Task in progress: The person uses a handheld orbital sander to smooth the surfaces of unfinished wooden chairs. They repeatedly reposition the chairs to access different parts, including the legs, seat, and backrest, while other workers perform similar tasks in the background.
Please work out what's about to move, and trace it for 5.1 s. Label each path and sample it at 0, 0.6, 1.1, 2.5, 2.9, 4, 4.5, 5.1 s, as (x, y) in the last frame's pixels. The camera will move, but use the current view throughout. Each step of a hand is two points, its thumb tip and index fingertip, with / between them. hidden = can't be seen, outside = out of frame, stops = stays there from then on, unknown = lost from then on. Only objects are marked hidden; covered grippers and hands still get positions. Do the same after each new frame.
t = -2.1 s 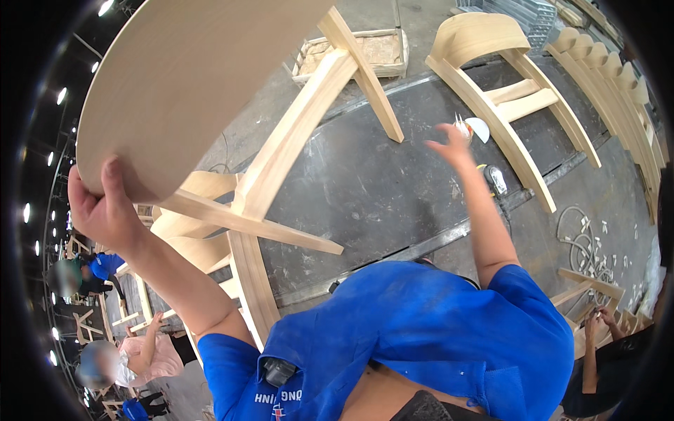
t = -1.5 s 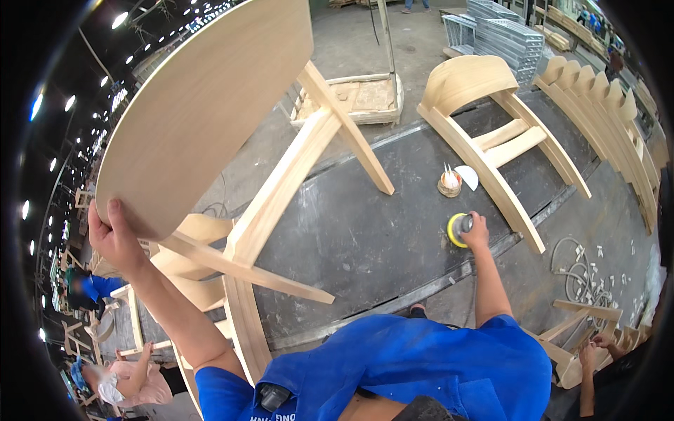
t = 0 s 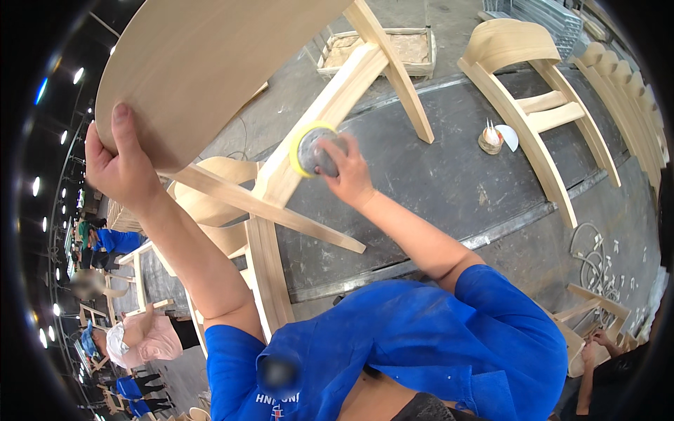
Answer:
wooden chair frame with curved backrest: (305, 124) (309, 124) (303, 126) (258, 181) (223, 209) (327, 148) (323, 154) (317, 164)
gray orbital sander with yellow pad: (318, 151) (370, 70) (355, 91) (418, 170) (466, 204) hidden hidden hidden
left hand: (118, 100)/(121, 106) (115, 114)/(119, 115) (119, 114)/(120, 110) (197, 91)/(154, 108) (142, 106)/(141, 119) unknown
right hand: (324, 170)/(321, 142) (368, 84)/(381, 56) (358, 108)/(369, 77) (422, 170)/(432, 138) (466, 203)/(473, 178) unknown

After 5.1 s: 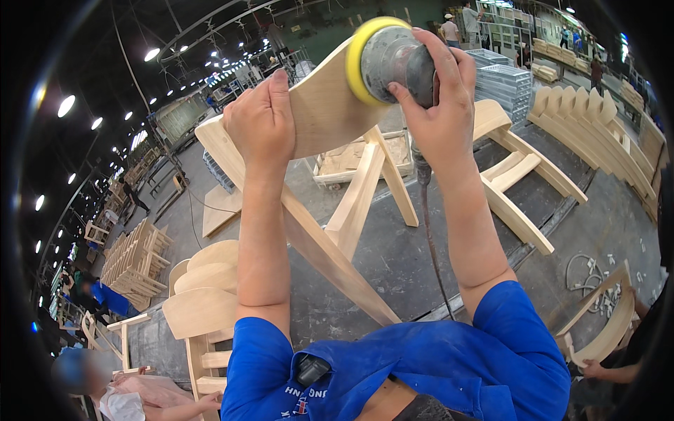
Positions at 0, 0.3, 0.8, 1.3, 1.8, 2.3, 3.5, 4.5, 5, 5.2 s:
wooden chair frame with curved backrest: (355, 197) (359, 194) (363, 196) (372, 186) (370, 184) (364, 181) (330, 181) (323, 199) (336, 201) (303, 191)
gray orbital sander with yellow pad: (392, 63) (391, 69) (416, 70) (403, 80) (402, 85) (394, 84) (458, 257) stops
left hand: (282, 71)/(282, 100) (288, 68)/(285, 101) (294, 65)/(290, 98) (304, 46)/(303, 82) (296, 48)/(304, 75) (273, 67)/(275, 88) (185, 154)/(209, 167) (360, 222)/(350, 216) (347, 202)/(349, 198) (311, 191)/(306, 189)
right hand: (397, 89)/(418, 35) (398, 95)/(410, 42) (411, 81)/(445, 39) (398, 107)/(387, 49) (393, 113)/(405, 62) (383, 103)/(410, 62) (459, 262)/(465, 241) (411, 90)/(407, 66) (461, 91)/(467, 74) (477, 58)/(477, 51)

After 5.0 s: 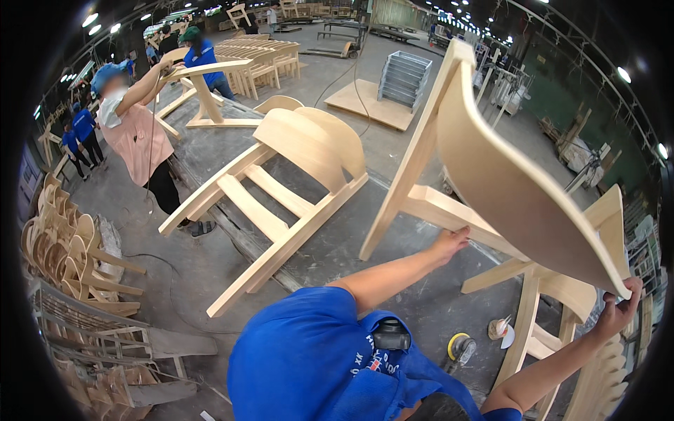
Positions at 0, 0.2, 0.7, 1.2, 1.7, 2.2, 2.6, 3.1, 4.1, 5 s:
wooden chair frame with curved backrest: (469, 221) (465, 186) (404, 165) (407, 201) (421, 228) (416, 227) (403, 217) (386, 233) (402, 181) (497, 209)
left hand: (468, 227)/(469, 225) (468, 193)/(463, 185) (429, 172)/(416, 155) (432, 224)/(423, 205) (422, 255)/(420, 234) (405, 255)/(401, 232) (427, 221)/(422, 196) (446, 189)/(443, 165) (422, 194)/(412, 174) (499, 192)/(499, 189)
right hand: (612, 288)/(624, 283) (636, 283)/(640, 277) (525, 293)/(516, 287) (449, 314)/(439, 312) (491, 297)/(509, 302) unknown

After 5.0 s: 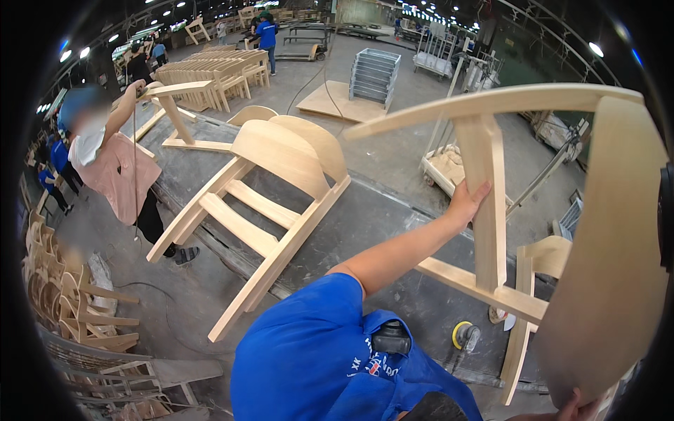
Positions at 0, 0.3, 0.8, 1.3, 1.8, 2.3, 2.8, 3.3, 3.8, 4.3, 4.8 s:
wooden chair frame with curved backrest: (488, 200) (481, 201) (461, 182) (480, 214) (531, 286) (493, 262) (522, 302) (492, 283) (492, 274) (486, 272) (540, 303)
left hand: (487, 182)/(485, 178) (476, 175)/(476, 179) (447, 148)/(455, 156) (378, 151)/(395, 131) (370, 366)/(403, 224) (350, 360)/(344, 283) (353, 384)/(324, 305) (481, 412)/(430, 347) (493, 416)/(451, 362) (490, 418)/(448, 372) (363, 335)/(363, 261)
right hand: (576, 387)/(601, 374) (601, 340)/(622, 316) (574, 349)/(592, 323) (508, 329)/(520, 325) (497, 351)/(505, 351) (546, 379)/(594, 356) (534, 362)/(574, 325) (578, 324)/(573, 317) (579, 326)/(575, 323) (578, 325)/(571, 323) (526, 378)/(547, 338)

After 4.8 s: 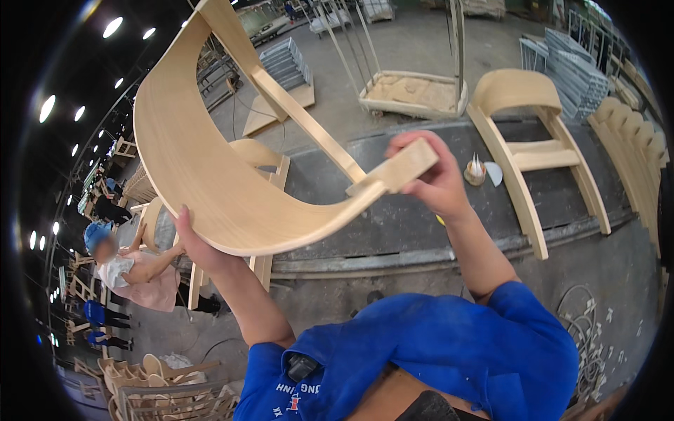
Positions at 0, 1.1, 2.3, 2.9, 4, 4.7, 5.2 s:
wooden chair frame with curved backrest: (309, 124) (309, 112) (329, 149) (287, 131) (285, 116) (290, 130) (267, 141)
left hand: (184, 210)/(192, 187) (205, 231)/(210, 230) (166, 231)/(170, 211) (224, 176)/(201, 169) (296, 110)/(321, 108) (272, 113)/(293, 113) (245, 131)/(260, 129)
right hand: (398, 193)/(401, 142) (321, 130)/(327, 94) (377, 50)/(377, 16) (273, 219)/(248, 182) (294, 160)/(293, 146) (461, 57)/(436, 40) (440, 66)/(415, 58)

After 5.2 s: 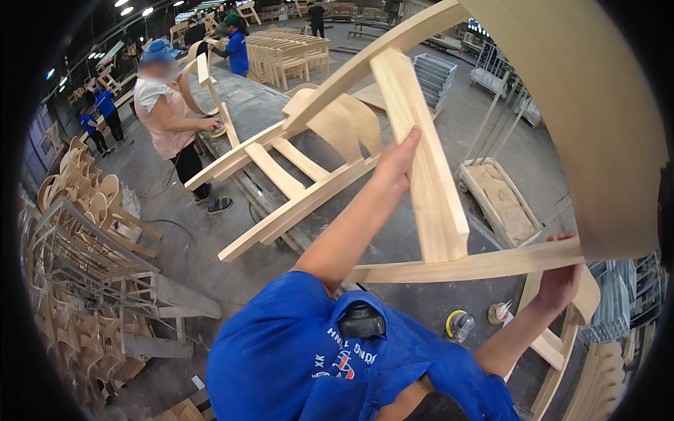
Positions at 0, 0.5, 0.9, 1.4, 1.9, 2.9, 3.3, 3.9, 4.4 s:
wooden chair frame with curved backrest: (427, 158) (284, 176) (242, 196) (247, 194) (251, 197) (252, 180) stops
gray orbital sander with yellow pad: (459, 326) (459, 326) (459, 326) (459, 326) (459, 326) (459, 326) (459, 326) (362, 168) (352, 162)
left hand: (415, 126)/(420, 134) (274, 157)/(278, 161) (234, 184)/(234, 190) (242, 185)/(241, 192) (248, 183)/(247, 191) (304, 200)/(292, 186) (296, 207)/(286, 200) (297, 215)/(291, 205) (298, 216)/(292, 206)
right hand: (582, 260)/(575, 233) (422, 203)/(413, 201) (343, 191)/(346, 195) (328, 186)/(338, 190) (334, 217)/(344, 218) (461, 331)/(483, 327) (457, 330)/(477, 321) (367, 169)/(369, 161) (357, 163)/(358, 154)

